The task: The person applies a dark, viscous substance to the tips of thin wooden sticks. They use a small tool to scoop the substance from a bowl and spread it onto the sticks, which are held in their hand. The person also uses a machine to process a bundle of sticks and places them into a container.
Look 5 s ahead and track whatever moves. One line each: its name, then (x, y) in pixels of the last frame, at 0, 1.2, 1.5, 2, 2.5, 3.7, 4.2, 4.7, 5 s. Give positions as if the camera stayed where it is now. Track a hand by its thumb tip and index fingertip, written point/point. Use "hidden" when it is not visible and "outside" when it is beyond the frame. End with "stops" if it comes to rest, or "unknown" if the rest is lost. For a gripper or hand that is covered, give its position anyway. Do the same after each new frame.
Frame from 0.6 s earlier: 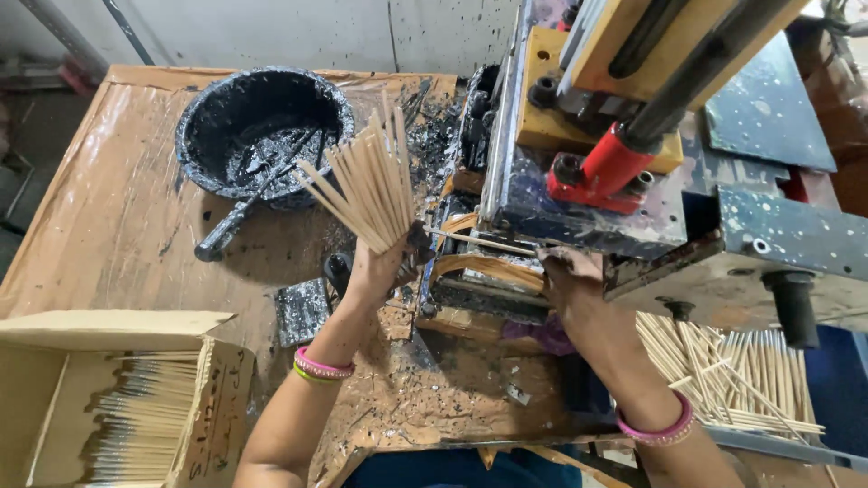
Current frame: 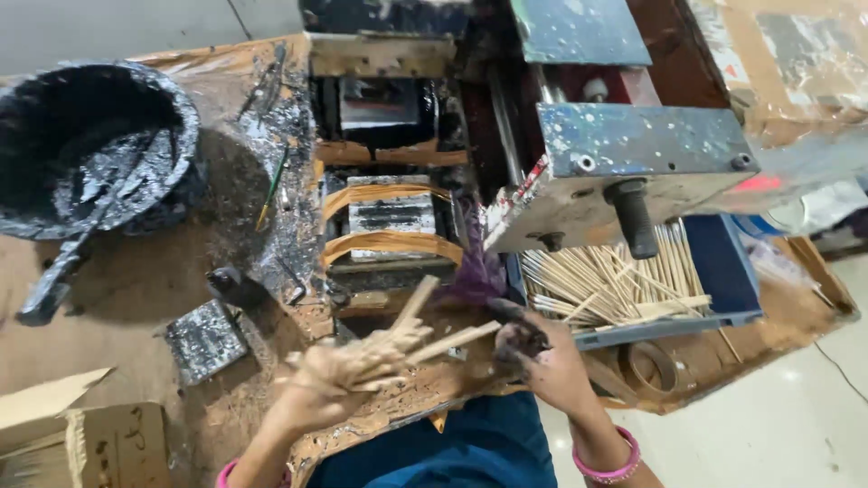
bundle of thin wooden sticks: (355, 362) (251, 300) (260, 243) (237, 185) (249, 183) (340, 325) (270, 170) (263, 179) (216, 279)
thin wooden stick: hidden (416, 273) (406, 278) (381, 220) (384, 221) hidden hidden hidden hidden
thin wooden stick: hidden hidden hidden hidden hidden (440, 344) (387, 220) (383, 214) hidden
left hand: (365, 374)/(374, 360) (288, 327)/(303, 316) (326, 275)/(317, 260) (302, 217)/(304, 213) (308, 221)/(307, 216) (353, 360)/(358, 317) (316, 227)/(321, 208) (310, 219)/(312, 208) (285, 303)/(282, 293)
right hand: (514, 347)/(508, 319) (507, 298)/(493, 274) (500, 298)/(475, 268) (465, 260)/(443, 225) (464, 260)/(448, 225) (498, 337)/(487, 321) (467, 257)/(451, 229) (458, 237)/(448, 208) (610, 309)/(613, 289)

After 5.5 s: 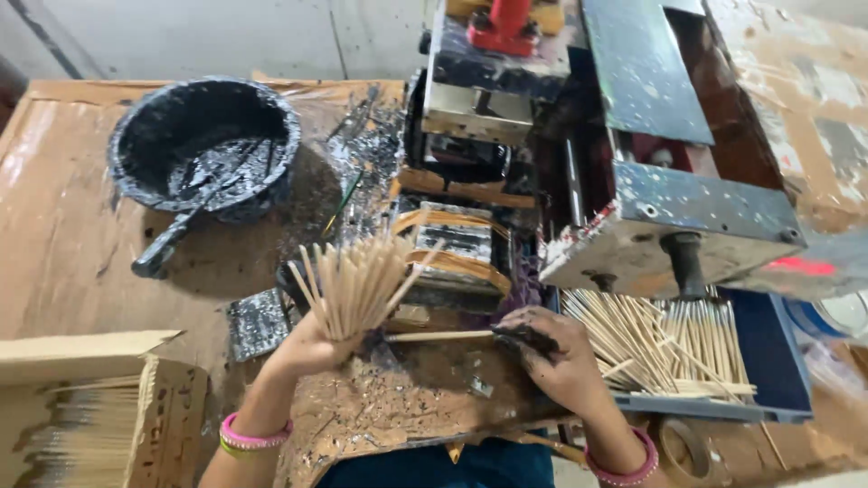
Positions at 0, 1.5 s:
bundle of thin wooden sticks: (355, 287) (352, 352)
left hand: (367, 327)/(382, 291) (372, 378)/(379, 372)
right hand: (515, 340)/(505, 323) (594, 375)/(596, 351)

